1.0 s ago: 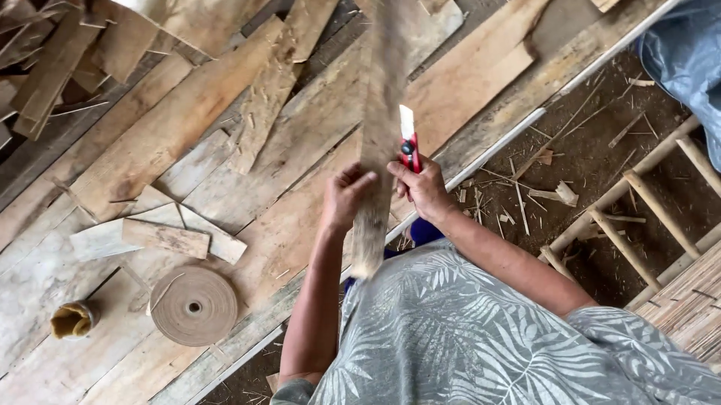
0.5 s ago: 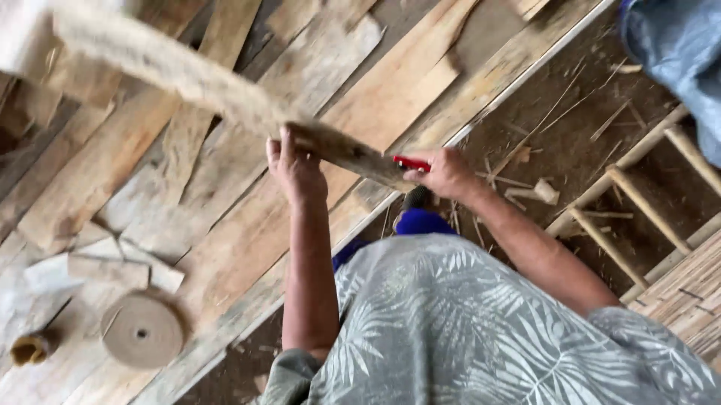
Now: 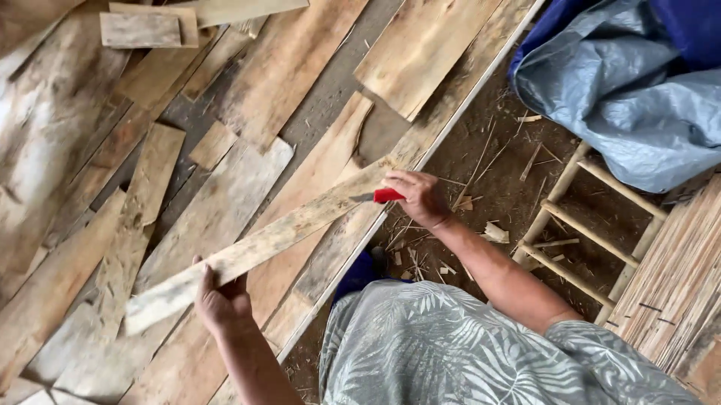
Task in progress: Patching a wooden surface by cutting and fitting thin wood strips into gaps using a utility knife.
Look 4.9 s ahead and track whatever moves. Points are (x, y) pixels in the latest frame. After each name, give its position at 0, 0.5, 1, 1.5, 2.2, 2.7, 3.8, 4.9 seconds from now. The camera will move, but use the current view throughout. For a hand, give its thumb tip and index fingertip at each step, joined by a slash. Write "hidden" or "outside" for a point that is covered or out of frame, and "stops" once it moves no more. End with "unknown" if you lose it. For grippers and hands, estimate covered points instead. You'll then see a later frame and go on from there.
long narrow weathered wood strip: (261, 243) (270, 159) outside outside outside outside outside outside
red utility knife: (383, 196) (384, 122) (435, 51) (509, 4) outside outside outside outside
left hand: (207, 266)/(198, 256) (212, 154)/(212, 163) (394, 37)/(387, 33) (368, 12)/(365, 3) outside (378, 8)/outside outside outside
right hand: (390, 192)/(382, 184) (383, 143)/(379, 125) (427, 73)/(428, 70) (496, 18)/(495, 17) outside outside outside outside

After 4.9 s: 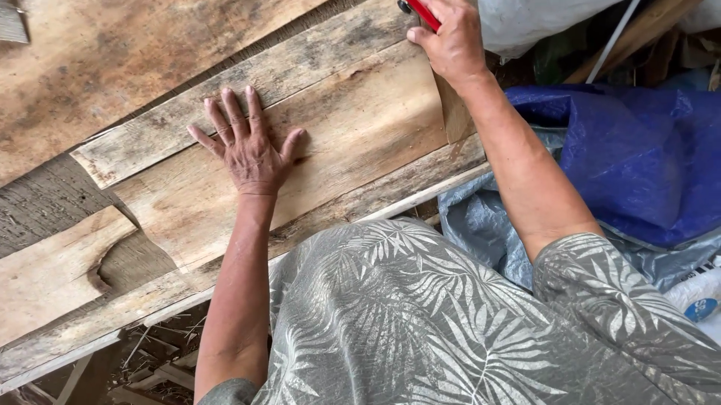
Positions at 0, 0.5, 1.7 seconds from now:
left hand: (305, 131)/(250, 88) (304, 128)/(270, 88) (283, 115)/(226, 78)

